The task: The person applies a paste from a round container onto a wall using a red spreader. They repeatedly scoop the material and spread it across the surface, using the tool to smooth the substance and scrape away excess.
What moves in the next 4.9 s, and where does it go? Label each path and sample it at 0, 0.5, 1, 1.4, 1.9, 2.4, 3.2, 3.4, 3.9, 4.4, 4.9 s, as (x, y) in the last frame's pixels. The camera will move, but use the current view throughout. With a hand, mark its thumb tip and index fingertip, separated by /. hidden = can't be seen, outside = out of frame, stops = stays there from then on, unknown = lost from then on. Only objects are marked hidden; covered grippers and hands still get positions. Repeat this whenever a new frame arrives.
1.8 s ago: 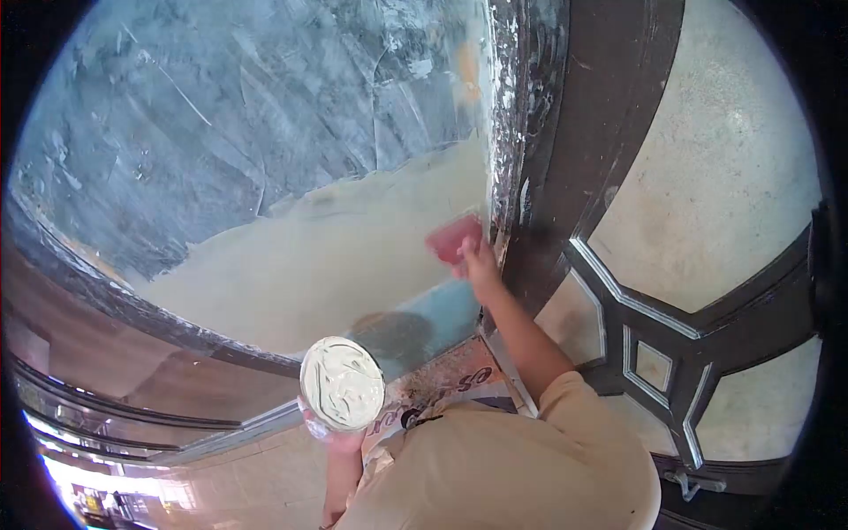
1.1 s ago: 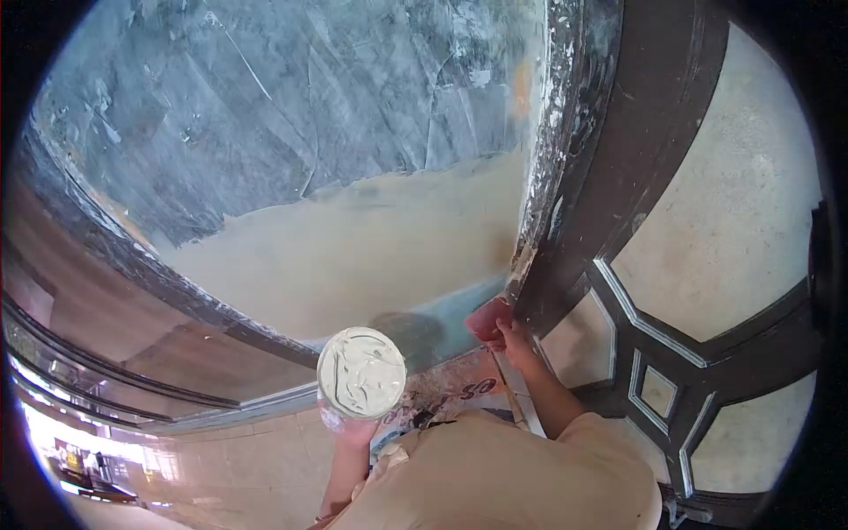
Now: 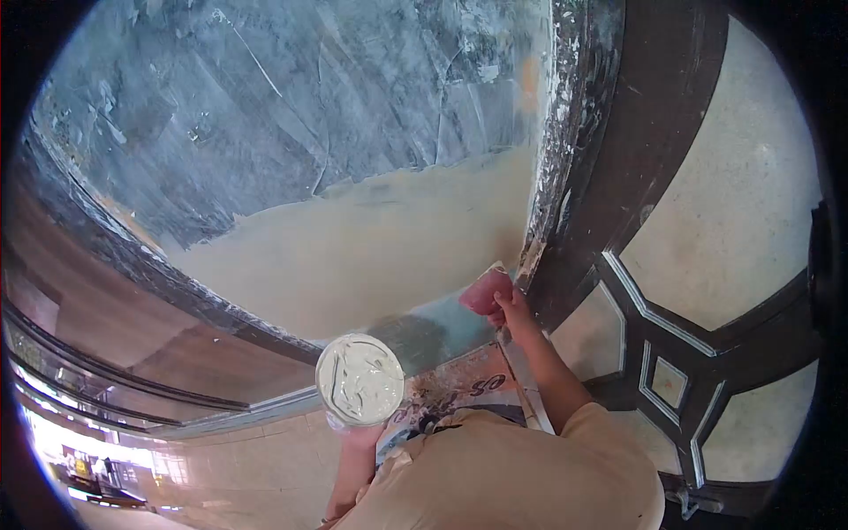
round container of pale paste: (359, 380) (345, 390) (301, 403) (272, 408) (243, 414) (253, 406) (244, 395) (241, 391) (266, 380) (294, 372) (303, 368)
red plastic spreader: (486, 290) (469, 244) (400, 290) (293, 330) (87, 218) (280, 304) (295, 335) (276, 347) (265, 343) (295, 334) (279, 271)
left hand: (342, 393)/(354, 364) (325, 398)/(343, 372) (318, 419)/(298, 387) (258, 418)/(269, 391) (245, 420)/(245, 395) (236, 415)/(252, 393) (214, 398)/(244, 369) (205, 397)/(241, 360) (224, 386)/(267, 338) (257, 386)/(305, 319) (265, 398)/(292, 333)
right hand: (496, 295)/(497, 294) (485, 242)/(486, 231) (418, 277)/(422, 263) (300, 323)/(299, 316) (92, 229)/(87, 203) (293, 301)/(286, 293) (301, 331)/(308, 325) (286, 349)/(288, 342) (296, 373)/(263, 361) (330, 367)/(296, 353) (329, 263)/(284, 261)

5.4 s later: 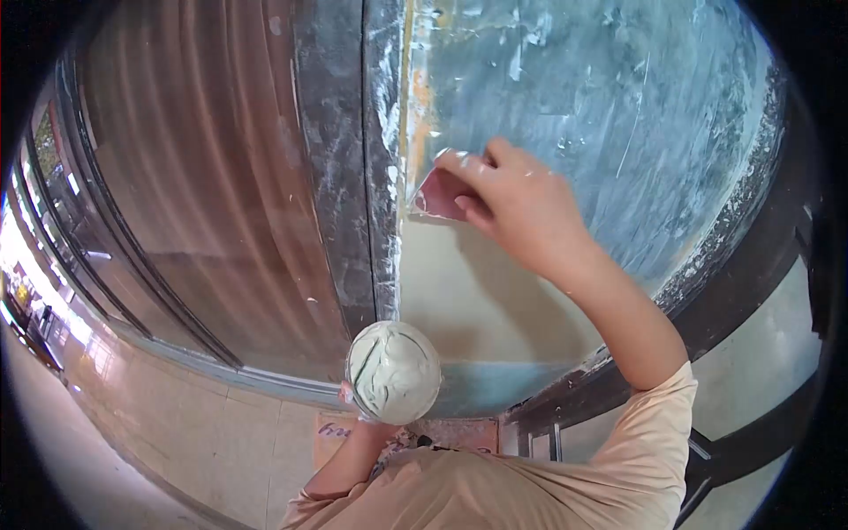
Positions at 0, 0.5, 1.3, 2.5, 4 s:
round container of pale paste: (394, 374) (355, 369) (359, 368) (358, 371) (419, 385)
red plastic spreader: (444, 195) (414, 214) (440, 190) (480, 324) (462, 355)
left hand: (337, 386)/(396, 338) (301, 371)/(355, 331) (304, 365)/(363, 333) (304, 370)/(362, 334) (377, 393)/(425, 350)
right hand: (475, 199)/(457, 167) (441, 212)/(423, 187) (478, 186)/(454, 157) (497, 321)/(507, 298) (475, 380)/(468, 374)

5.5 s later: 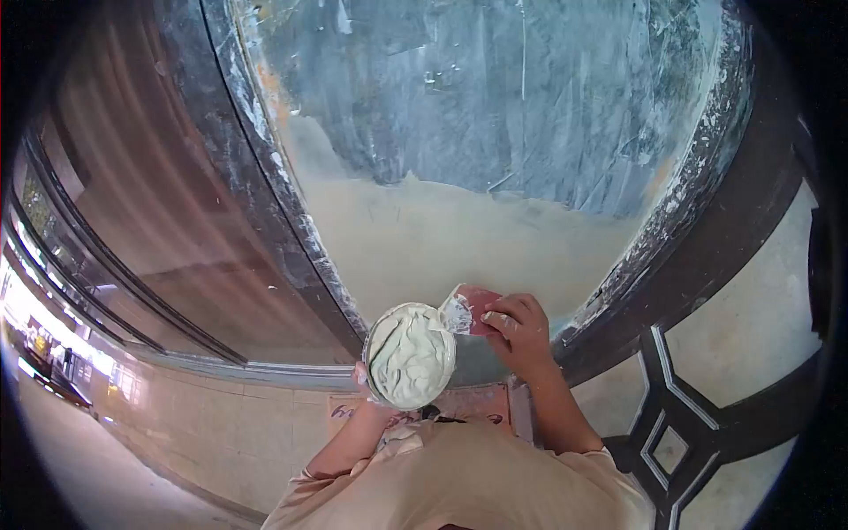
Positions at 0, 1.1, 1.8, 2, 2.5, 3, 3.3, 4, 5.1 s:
round container of pale paste: (409, 356) (294, 378) (286, 376) (287, 375) (289, 375) (283, 383) (287, 383) (299, 381) (300, 385)
red plastic spreader: (469, 311) (379, 309) (360, 225) (381, 206) (376, 263) (330, 230) (341, 239) (348, 215) (362, 274)
left hand: (352, 363)/(408, 316) (246, 376)/(299, 347) (238, 375)/(291, 345) (238, 372)/(290, 343) (244, 374)/(292, 345) (237, 381)/(282, 354) (239, 380)/(283, 353) (252, 374)/(302, 351) (252, 378)/(296, 355)
right hand: (492, 332)/(489, 318) (398, 312)/(399, 292) (380, 225)/(391, 214) (406, 205)/(417, 193) (394, 269)/(399, 264) (344, 255)/(344, 245) (357, 258)/(356, 246) (368, 241)/(369, 234) (379, 292)/(379, 293)

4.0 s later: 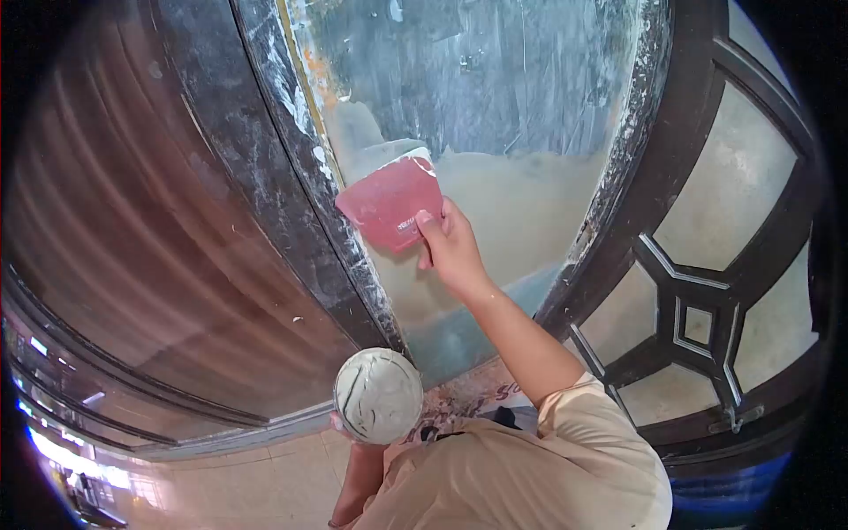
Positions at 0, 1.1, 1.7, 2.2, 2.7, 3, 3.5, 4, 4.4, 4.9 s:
round container of pale paste: (378, 396) (377, 401) (366, 399) (409, 384) (469, 386) (499, 380) (536, 355) (553, 348) (550, 355) (547, 353)
red plastic spreader: (394, 201) (409, 262) (448, 314) (478, 330) (519, 334) (535, 337) (564, 322) (603, 293) (572, 323) (566, 302)
left hand: (324, 411)/(365, 366) (324, 418)/(360, 374) (311, 418)/(346, 371) (341, 401)/(388, 346) (412, 407)/(444, 353) (449, 401)/(477, 348) (491, 374)/(510, 332) (514, 363)/(532, 322) (507, 370)/(527, 329) (514, 379)/(522, 329)
right hand: (424, 219)/(417, 215) (435, 270)/(428, 275) (469, 318)/(460, 323) (482, 293)/(471, 300) (514, 308)/(517, 313) (528, 309)/(529, 312) (560, 297)/(557, 305) (588, 274)/(593, 288) (568, 293)/(568, 304) (581, 280)/(570, 285)

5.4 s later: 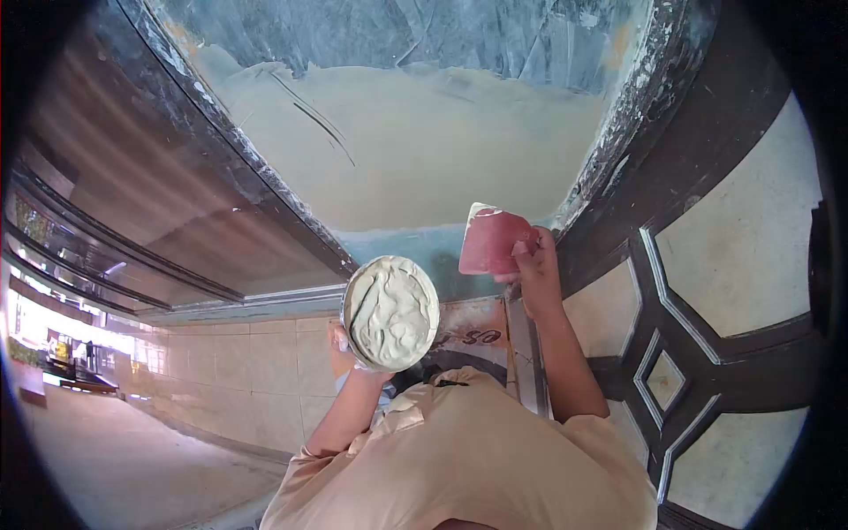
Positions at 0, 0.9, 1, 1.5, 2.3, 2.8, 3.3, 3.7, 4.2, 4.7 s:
round container of pale paste: (391, 314) (393, 310) (393, 310) (387, 311) (393, 313) (381, 316) (317, 303) (266, 288) (260, 281) (260, 276)
red plastic spreader: (496, 242) (446, 275) (444, 274) (425, 273) (427, 283) (447, 271) (409, 236) (328, 180) (329, 176) (336, 183)
left hand: (339, 314)/(385, 275) (334, 326)/(385, 271) (333, 328)/(384, 272) (339, 333)/(384, 266) (345, 311)/(386, 278) (323, 318)/(375, 280) (267, 306)/(316, 269) (223, 293)/(265, 259) (221, 280)/(263, 257) (223, 270)/(265, 250)
right hand: (522, 240)/(518, 232) (475, 291)/(468, 279) (471, 293)/(463, 282) (448, 298)/(438, 285) (453, 311)/(443, 296) (466, 277)/(469, 265) (430, 237)/(435, 232) (344, 188)/(356, 170) (340, 176)/(346, 180) (343, 189)/(348, 189)

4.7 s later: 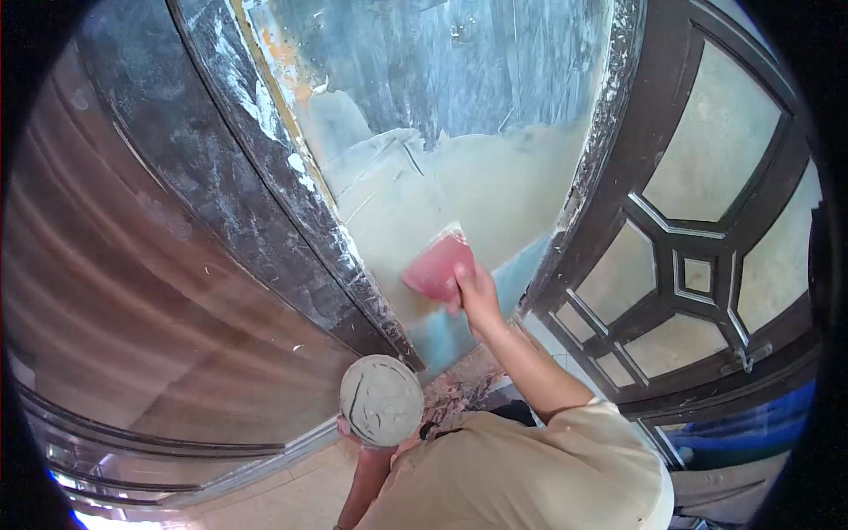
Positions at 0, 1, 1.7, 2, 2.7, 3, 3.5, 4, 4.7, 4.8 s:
round container of pale paste: (382, 401) hidden (385, 401) (381, 405) (377, 406) (375, 408) hidden hidden (368, 414) (371, 413)
red plastic spreader: (440, 264) (402, 195) (390, 259) (428, 298) (411, 178) (408, 255) (399, 256) (441, 158) (417, 269) (415, 193)
right hand: (458, 265)/(451, 265) (436, 218)/(422, 214) (426, 260)/(423, 253) (447, 288)/(449, 282) (441, 175)/(449, 154) (431, 229)/(434, 209) (420, 242)/(422, 226) (458, 169)/(470, 157) (434, 250)/(437, 233) (445, 183)/(451, 163)

